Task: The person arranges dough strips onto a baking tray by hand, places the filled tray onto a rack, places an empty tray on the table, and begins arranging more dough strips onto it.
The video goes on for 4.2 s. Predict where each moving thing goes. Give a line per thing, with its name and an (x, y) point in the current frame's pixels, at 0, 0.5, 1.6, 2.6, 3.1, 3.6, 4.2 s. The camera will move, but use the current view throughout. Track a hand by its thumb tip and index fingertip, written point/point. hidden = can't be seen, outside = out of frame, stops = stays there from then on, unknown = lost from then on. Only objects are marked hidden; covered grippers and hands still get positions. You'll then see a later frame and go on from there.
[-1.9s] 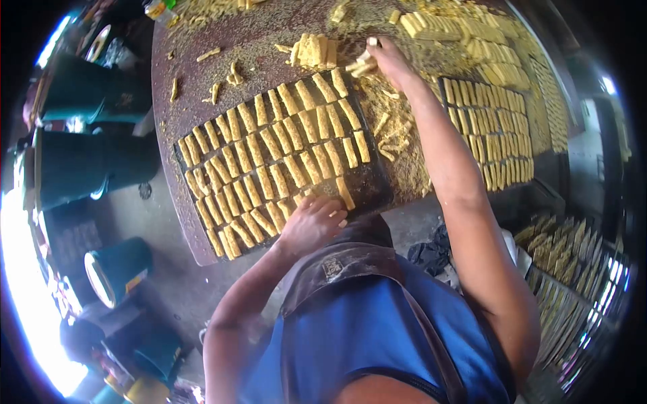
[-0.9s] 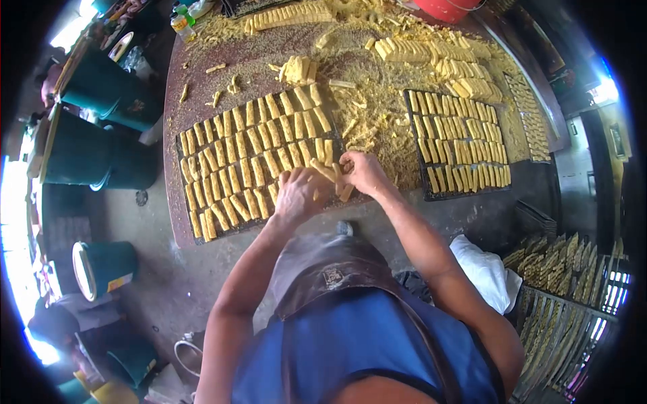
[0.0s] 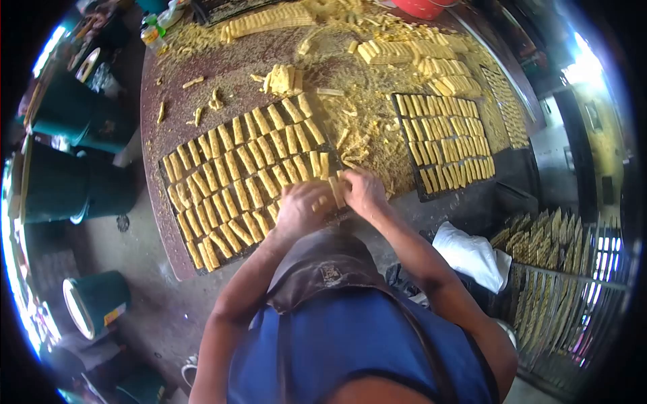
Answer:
dark baking tray filled with dough strips: (251, 180) (251, 180) (227, 164) (247, 167) (256, 162) (277, 112) (284, 94)
handful of yellow dough strips: (334, 192) (328, 196) (304, 180) (317, 224) (327, 222) (380, 186) (386, 176)
left hand: (329, 204)/(330, 192) (328, 169)/(321, 156) (145, 231)/(159, 237) (145, 221)/(154, 207) (156, 224)/(165, 203) (124, 230)/(147, 181) (145, 182)/(151, 154)
right hand: (341, 185)/(344, 174) (340, 190)/(337, 185) (337, 141)/(331, 160) (352, 213)/(348, 223) (392, 211)/(382, 197) (431, 188)/(434, 169) (461, 205)/(436, 178)

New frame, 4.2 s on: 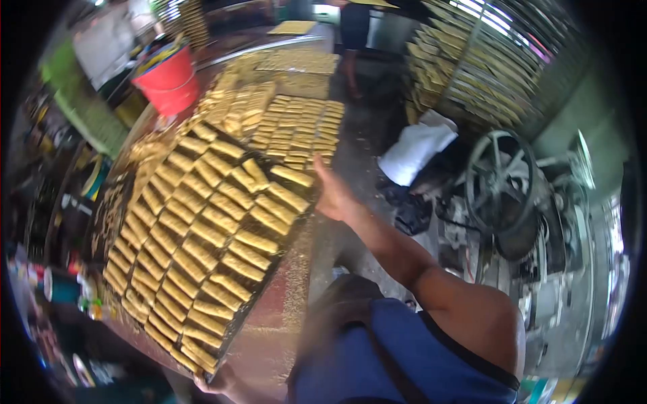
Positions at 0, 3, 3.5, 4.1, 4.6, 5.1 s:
dark baking tray filled with dough strips: (197, 242) hidden hidden (177, 357) (198, 306) (233, 275)

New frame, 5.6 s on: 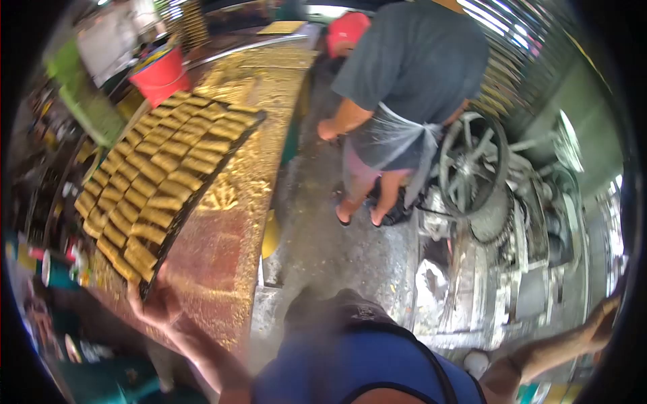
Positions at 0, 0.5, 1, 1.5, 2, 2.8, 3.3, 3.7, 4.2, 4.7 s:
dark baking tray filled with dough strips: (157, 182) (171, 173) (184, 182) (250, 191) (316, 126) (366, 79) (348, 74) (342, 90) (336, 101) (335, 116)
dark baking tray filled with dough strips: (612, 136) hidden hidden (591, 141) (524, 91) (506, 69) (511, 98) (494, 104) (476, 111) (459, 117)
left hand: (129, 286)/(128, 257) (124, 267)/(125, 246) (152, 291)/(144, 267) (203, 305)/(198, 278) (262, 194)/(265, 175) (345, 91)/(343, 90) (329, 87)/(326, 82) (311, 101)/(314, 98) (308, 111)/(312, 108) (309, 122)/(314, 120)

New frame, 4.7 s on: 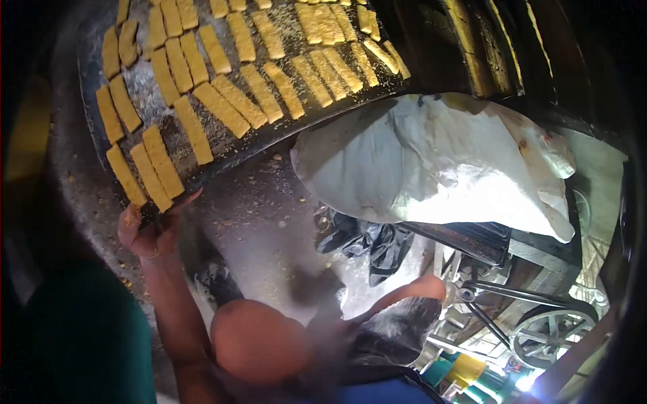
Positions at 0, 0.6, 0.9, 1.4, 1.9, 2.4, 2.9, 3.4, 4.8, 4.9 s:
dark baking tray filled with dough strips: (233, 76) (250, 76) (278, 49) (324, 38) (429, 13) (415, 14) (425, 11) hidden hidden hidden
dark baking tray filled with dough strips: (615, 237) hidden hidden hidden hidden hidden hidden hidden (451, 202) (438, 197)
left hand: (122, 220)/(137, 174) (150, 168)/(174, 137) (207, 129)/(210, 86) (256, 131)/(262, 69) (446, 80)/(430, 44) (427, 57)/(425, 66) (442, 70)/(443, 68) (450, 78)/(448, 77) unknown

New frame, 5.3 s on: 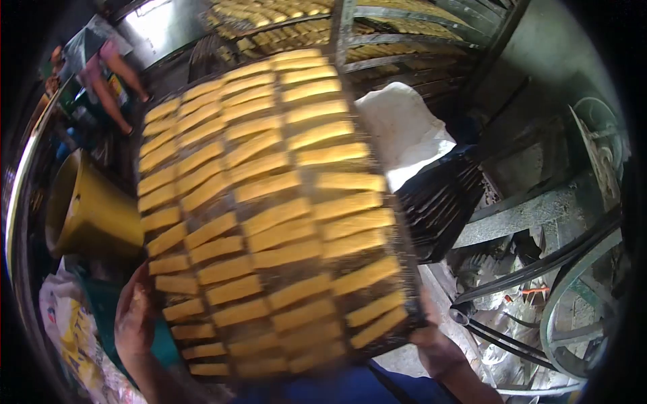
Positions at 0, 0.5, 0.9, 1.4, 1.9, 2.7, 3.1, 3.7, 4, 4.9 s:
dark baking tray filled with dough strips: (263, 217) (189, 176) (200, 138) (211, 92) (248, 42) (248, 42) hidden hidden hidden hidden
empty metal baking trays: hidden hidden hidden hidden hidden hidden hidden (409, 162) (404, 154) (396, 159)
left hand: (145, 291)/(152, 262) (102, 189)/(120, 192) (110, 168)/(130, 166) (115, 122)/(140, 119) (102, 160)/(108, 146) (238, 216)/(240, 212) (371, 220)/(383, 213) (402, 171)/(392, 162) (397, 168)/(387, 158) (399, 157)/(393, 146)
right hand: (413, 335)/(400, 275) (239, 308)/(245, 241) (191, 314)/(212, 261) (161, 288)/(181, 248) (152, 209)/(161, 186) (253, 169)/(263, 159) (395, 195)/(403, 189) (365, 205)/(367, 191) (373, 215)/(377, 206) (381, 211)/(366, 208)

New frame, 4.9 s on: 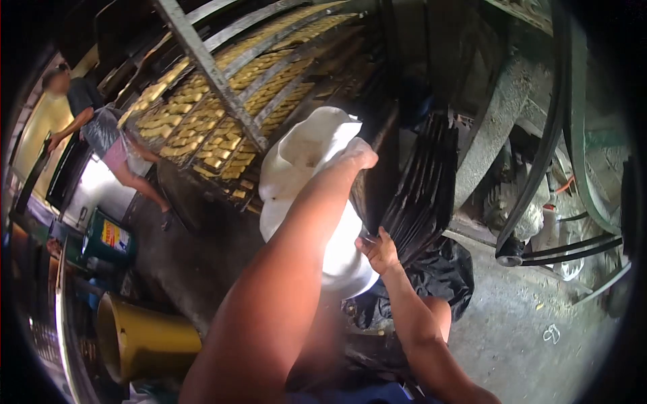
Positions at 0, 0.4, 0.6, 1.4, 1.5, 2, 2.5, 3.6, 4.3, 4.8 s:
empty metal baking trays: (376, 172) (343, 131) (335, 135) hidden hidden hidden hidden hidden hidden hidden
left hand: (369, 161)/(361, 155) (242, 113)/(218, 100) (58, 171)/(69, 161) unknown
right hand: (380, 226)/(364, 229) (379, 216)/(361, 211) (353, 220)/(336, 216) unknown

